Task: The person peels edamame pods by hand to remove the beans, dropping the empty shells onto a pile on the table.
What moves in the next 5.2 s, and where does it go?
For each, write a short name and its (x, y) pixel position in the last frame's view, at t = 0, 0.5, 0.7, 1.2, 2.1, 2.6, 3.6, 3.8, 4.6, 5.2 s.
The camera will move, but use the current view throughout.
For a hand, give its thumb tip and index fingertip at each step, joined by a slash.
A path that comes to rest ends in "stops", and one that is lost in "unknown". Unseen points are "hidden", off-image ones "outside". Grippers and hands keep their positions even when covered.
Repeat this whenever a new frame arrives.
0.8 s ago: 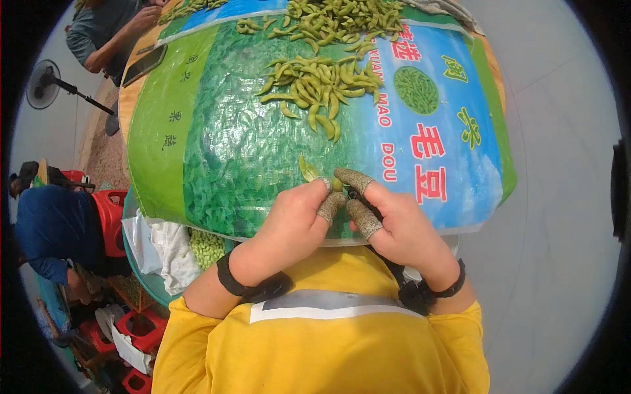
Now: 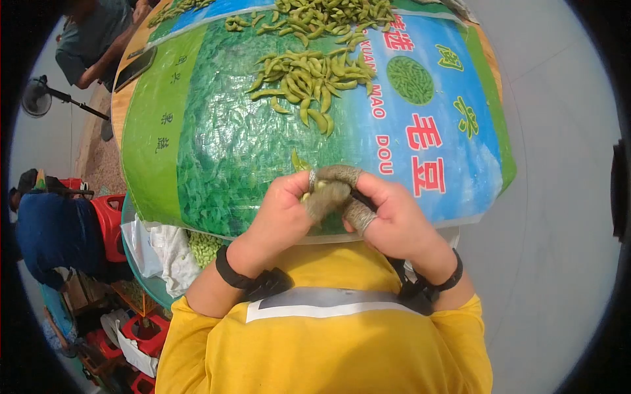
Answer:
green edamame pod: (321, 184) (335, 173) (340, 173) (337, 181) (342, 187) (368, 167) (350, 189) (344, 192) (347, 185) (344, 201)
small black peeling tool: (361, 198) (359, 177) (367, 174) (377, 165) (372, 175) (406, 165) (382, 175) (389, 161) (375, 198) (369, 211)
left hand: (339, 194)/(350, 185) (326, 182)/(334, 191) (326, 183)/(334, 187) (319, 173)/(329, 171) (329, 180)/(343, 193) (323, 173)/(334, 188) (351, 204)/(355, 209) (347, 215)/(353, 214) (346, 202)/(356, 200) (327, 197)/(342, 207)
right hand: (345, 204)/(328, 179) (346, 181)/(336, 156) (353, 180)/(345, 157) (354, 172)/(356, 172) (355, 177)/(346, 178) (383, 162)/(377, 162) (358, 190)/(357, 184) (361, 170)/(360, 170) (365, 211)/(352, 183) (354, 215)/(345, 186)

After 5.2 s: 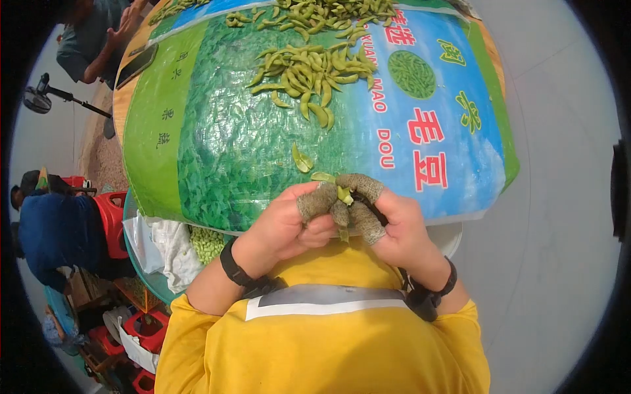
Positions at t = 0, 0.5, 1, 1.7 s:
green edamame pod: (344, 195) (330, 179) (351, 169) (333, 192)
small black peeling tool: (369, 205) (383, 177) (397, 149) (345, 116)
left hand: (327, 191)/(342, 201) (318, 158)/(328, 172) (321, 172)/(337, 179) (313, 167)/(324, 171)
right hand: (353, 209)/(345, 179) (359, 203)/(345, 172) (368, 156)/(371, 148) (337, 126)/(343, 115)

